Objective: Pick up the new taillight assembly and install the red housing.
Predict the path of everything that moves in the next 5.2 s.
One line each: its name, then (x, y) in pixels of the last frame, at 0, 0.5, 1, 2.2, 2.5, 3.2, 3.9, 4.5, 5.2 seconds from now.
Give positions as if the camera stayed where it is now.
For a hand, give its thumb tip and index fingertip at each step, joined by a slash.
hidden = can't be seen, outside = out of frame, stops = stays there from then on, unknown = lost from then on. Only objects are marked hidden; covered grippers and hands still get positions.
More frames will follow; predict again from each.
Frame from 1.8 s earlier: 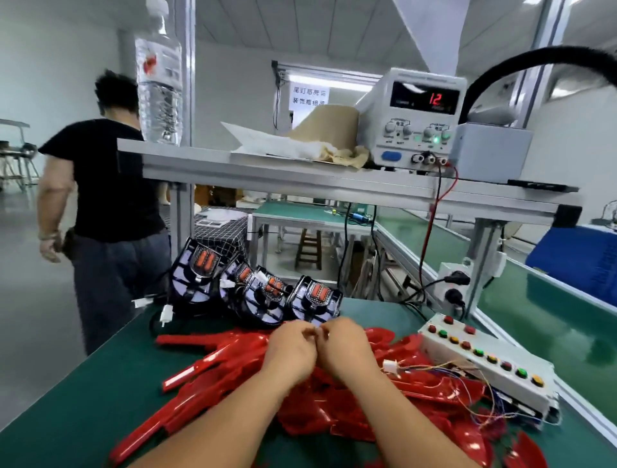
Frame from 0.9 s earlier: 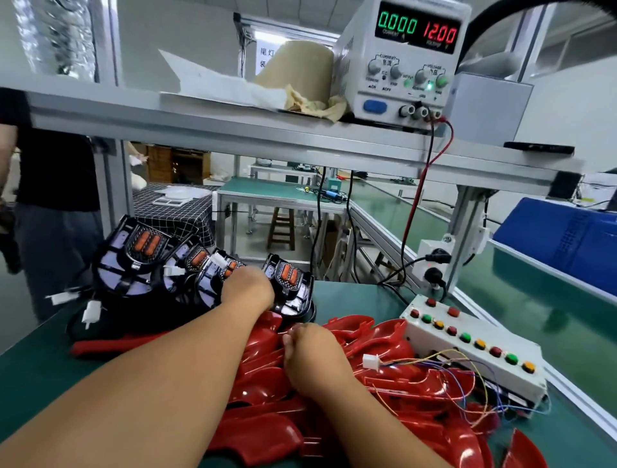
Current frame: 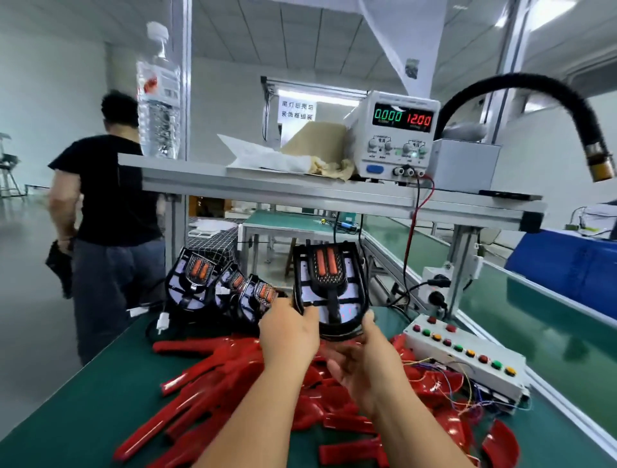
black taillight assembly with cord: (330, 288) (343, 336) (320, 354) (254, 317) (292, 333) (322, 353) (337, 356) (332, 374) (331, 378)
red housing piece: (352, 452) (352, 452) (352, 452) outside (354, 332) (348, 318) (356, 319) (335, 335) (340, 330)
left hand: (305, 304)/(295, 310) (308, 345)/(316, 345) (248, 313)/(293, 338) (209, 310)/(233, 304) (251, 317)/(268, 309) (287, 333)/(298, 315) (306, 350)/(314, 321) (285, 317)/(320, 337) (279, 321)/(327, 348)
right hand: (361, 310)/(330, 325) (378, 358)/(343, 354) (380, 363)/(345, 357) outside/(332, 463) (394, 356)/(379, 360) (385, 342)/(385, 357) (391, 341)/(373, 344) (379, 349)/(385, 338) (363, 361)/(377, 337)

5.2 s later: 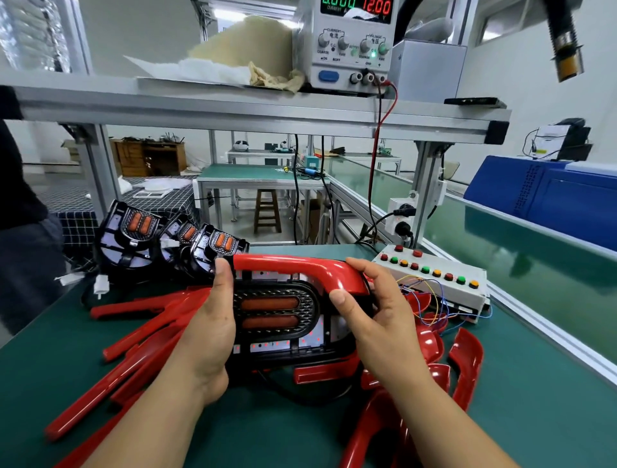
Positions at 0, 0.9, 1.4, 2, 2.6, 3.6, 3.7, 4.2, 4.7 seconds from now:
black taillight assembly with cord: (292, 312) (290, 318) (294, 316) (295, 320) (295, 322) (298, 330) (296, 327) (293, 323) (290, 320)
red housing piece: (307, 269) (302, 284) (305, 281) (306, 284) (306, 285) (304, 297) (303, 293) (301, 286) (295, 281)
left hand: (223, 258)/(287, 283) (243, 264)/(285, 286) (243, 268)/(269, 275) (243, 270)/(265, 272) (247, 269)/(270, 275) (280, 293)/(275, 279) (275, 289)/(271, 277) (243, 268)/(275, 283) (258, 280)/(282, 294)
right hand: (327, 290)/(342, 262) (332, 295)/(343, 278) (344, 287)/(333, 275) (342, 293)/(333, 279) (343, 290)/(337, 281) (327, 299)/(333, 288) (335, 297)/(333, 281) (342, 297)/(334, 281) (374, 266)/(326, 285)

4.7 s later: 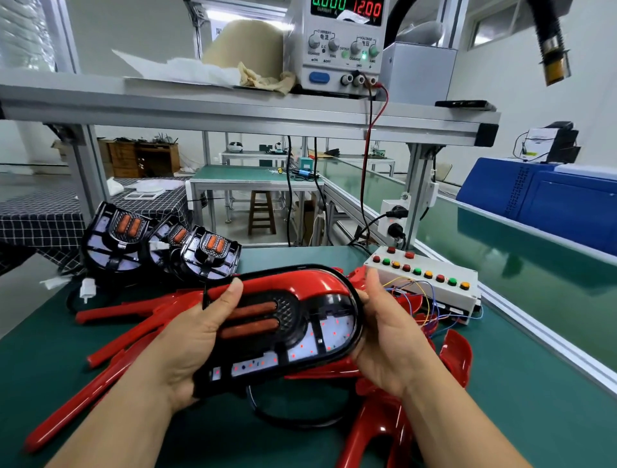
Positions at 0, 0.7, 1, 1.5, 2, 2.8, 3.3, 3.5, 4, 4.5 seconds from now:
black taillight assembly with cord: (280, 323) (273, 292) (203, 267) (226, 275) (221, 271) (171, 256) (221, 271) (257, 280) (259, 287) (261, 285)
red housing piece: (284, 284) (275, 256) (196, 230) (221, 242) (216, 236) (156, 224) (219, 234) (258, 245) (261, 251) (259, 251)
red housing piece: hidden hidden hidden hidden hidden (243, 353) (317, 286) (286, 300) (276, 312) (272, 310)
curved red housing piece: (403, 425) (403, 425) (403, 425) (400, 396) (391, 295) (375, 328) (365, 348) stops
left hand: (246, 283)/(272, 297) (227, 280)/(258, 280) (161, 256)/(182, 255) (185, 263)/(204, 261) (177, 261)/(195, 256) (122, 258)/(159, 257) (177, 263)/(192, 252) (201, 264)/(226, 256) (206, 268)/(231, 261) (222, 269)/(234, 261)
right hand: (364, 269)/(316, 288) (366, 265)/(332, 276) (361, 343)/(367, 352) (379, 375)/(410, 379) (409, 340)/(391, 319) (268, 356)/(260, 351) (362, 253)/(355, 258) (336, 262)/(331, 270) (317, 270)/(322, 284) (314, 270)/(299, 276)

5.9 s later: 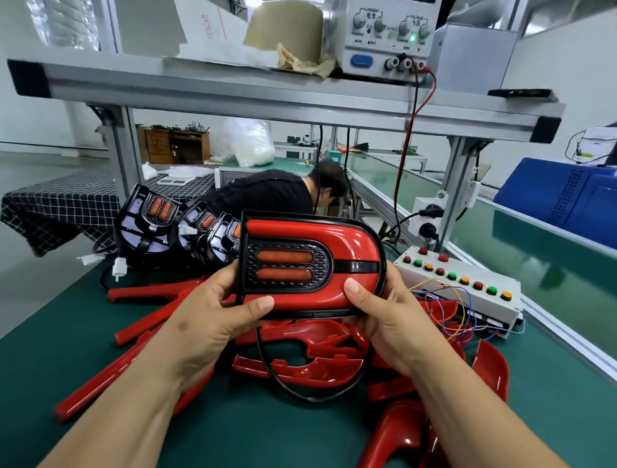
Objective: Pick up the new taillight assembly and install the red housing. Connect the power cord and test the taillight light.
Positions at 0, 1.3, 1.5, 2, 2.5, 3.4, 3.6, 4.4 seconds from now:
black taillight assembly with cord: (310, 266) (303, 261) (303, 256) (255, 263) (276, 258) (295, 324) (298, 328) (345, 333)
red housing piece: (313, 232) (305, 227) (302, 221) (253, 240) (274, 233) (299, 292) (297, 293) (274, 286)
red housing piece: (313, 299) (299, 294) (295, 289) (257, 274) (279, 271) (291, 343) (289, 342) (306, 343)
white test connector with colored wires: (365, 297) (365, 297) (365, 297) (365, 297) (341, 304) (462, 245) (452, 247) (396, 261)
left hand: (276, 305)/(280, 263) (255, 283)/(260, 249) (246, 276)/(255, 248) (215, 268)/(217, 262) (232, 264)/(236, 259) (250, 327)/(260, 321) (229, 287)/(216, 272) (286, 193)/(304, 191)
right hand: (343, 286)/(345, 258) (336, 277)/(336, 254) (332, 273)/(337, 248) (389, 297)/(380, 285) (341, 298)/(359, 299) (451, 241)/(439, 262) (442, 244)/(436, 269) (408, 257)/(411, 283)

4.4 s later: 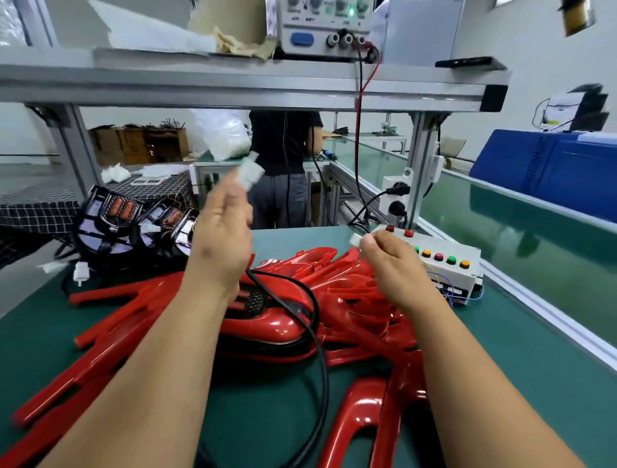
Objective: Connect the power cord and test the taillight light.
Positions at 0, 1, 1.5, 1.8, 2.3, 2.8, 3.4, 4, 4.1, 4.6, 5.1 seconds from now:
black taillight assembly with cord: (265, 317) (265, 317) (265, 317) (265, 317) (246, 308) (222, 304) (235, 308) (227, 304) (224, 304) (210, 256) (210, 252)
red housing piece: (280, 290) (280, 290) (280, 290) (274, 286) (265, 281) (265, 280) (279, 284) (275, 283) (274, 281) (255, 232) (259, 228)
red housing piece: (265, 328) (265, 328) (265, 328) (265, 328) (253, 326) (250, 325) (269, 324) (264, 318) (263, 320) (250, 280) (257, 278)
white test connector with colored wires: (357, 240) (345, 242) (342, 247) (349, 264) (374, 303) stops
left hand: (228, 180)/(250, 178) (335, 243)/(345, 232) (342, 245)/(348, 240) (306, 233)/(304, 200) (177, 272)/(182, 289) (191, 265)/(189, 299) (206, 274)/(212, 276) (207, 272)/(219, 295) (209, 278)/(218, 287) (190, 263)/(207, 252) (200, 263)/(208, 244)
right hand: (362, 234)/(366, 259) (348, 241)/(342, 238) (353, 250)/(351, 257) (355, 261)/(365, 277) (364, 277)/(382, 289) (345, 252)/(366, 254) (332, 256)/(364, 243) (330, 258)/(363, 239) (330, 258)/(364, 240) (331, 260)/(364, 242) (331, 258)/(361, 243)

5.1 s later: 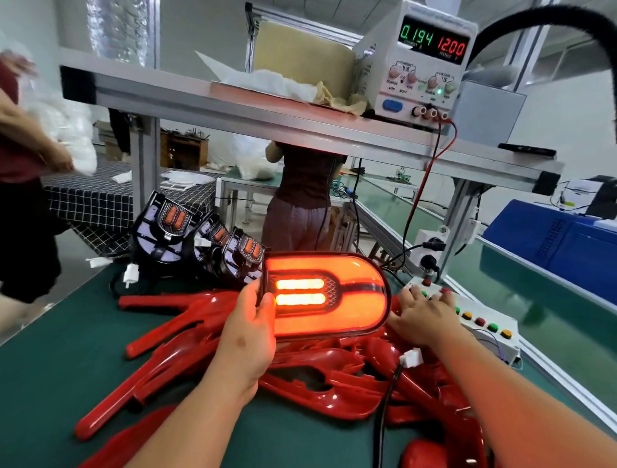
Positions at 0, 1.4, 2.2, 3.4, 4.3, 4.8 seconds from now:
black taillight assembly with cord: (323, 294) (320, 305) (320, 301) (324, 305) (326, 308) (320, 309)
red housing piece: (326, 266) (322, 272) (325, 273) (327, 276) stops
left hand: (267, 290)/(282, 275) (264, 293)/(279, 281) (264, 296)/(273, 278) (266, 296)/(283, 279) (267, 295)/(283, 277) (267, 294)/(269, 274)
right hand: (377, 304)/(399, 292) (435, 323)/(478, 323) (393, 305)/(421, 289) (377, 303)/(404, 298) (375, 303)/(402, 297) (393, 325)/(393, 325)

